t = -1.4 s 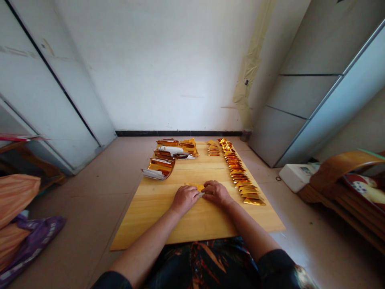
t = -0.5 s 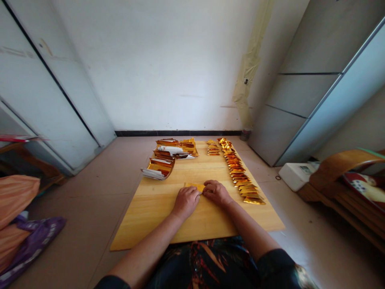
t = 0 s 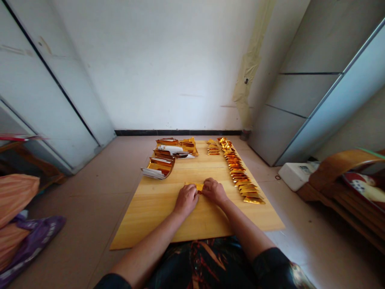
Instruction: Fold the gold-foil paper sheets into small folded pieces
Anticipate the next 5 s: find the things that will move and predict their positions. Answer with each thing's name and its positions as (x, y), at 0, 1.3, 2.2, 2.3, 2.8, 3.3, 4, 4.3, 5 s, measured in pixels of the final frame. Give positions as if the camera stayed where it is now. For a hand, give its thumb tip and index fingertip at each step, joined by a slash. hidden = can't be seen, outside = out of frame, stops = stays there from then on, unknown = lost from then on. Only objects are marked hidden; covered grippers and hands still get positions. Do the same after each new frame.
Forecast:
right hand: (203, 190)/(203, 191) (204, 189)/(204, 190) (202, 190)/(204, 189) (203, 189)/(205, 189) (198, 191)/(204, 188) (198, 192)/(204, 189) (200, 193)/(200, 192) (199, 196)/(198, 194) (197, 194)/(195, 195)

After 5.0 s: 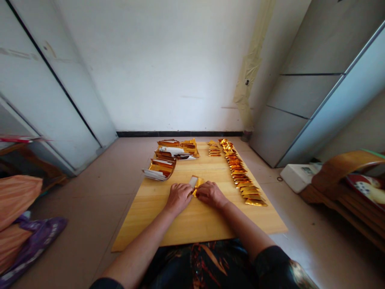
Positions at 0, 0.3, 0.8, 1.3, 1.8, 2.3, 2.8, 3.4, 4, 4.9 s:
right hand: (199, 195)/(197, 197) (197, 197)/(196, 196) (196, 196)/(196, 195) (197, 196)/(196, 195) (198, 192)/(196, 193) (196, 188)/(197, 190) (196, 187)/(197, 188) (197, 187)/(197, 188) (199, 187)/(197, 189) (198, 190)/(196, 188)

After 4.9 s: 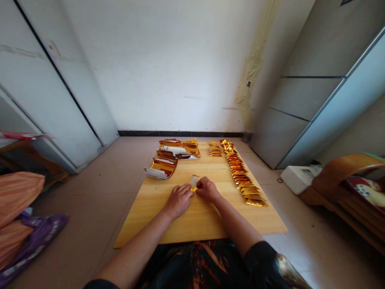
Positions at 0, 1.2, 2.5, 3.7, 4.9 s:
left hand: (187, 197)/(194, 195) (188, 197)/(194, 195) (186, 189)/(188, 192) (190, 191)/(190, 194) (189, 193)/(189, 196)
right hand: (199, 190)/(198, 188) (199, 189)/(198, 186) (196, 196)/(195, 196) (198, 191)/(197, 191) (195, 188)/(196, 188)

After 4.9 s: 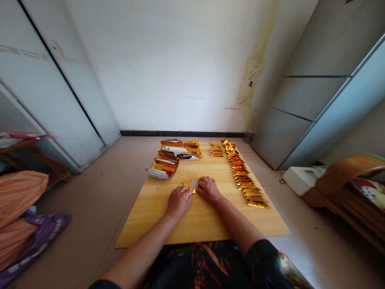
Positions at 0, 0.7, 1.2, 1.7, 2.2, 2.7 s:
left hand: (190, 194)/(191, 197) (188, 198)/(195, 192) stops

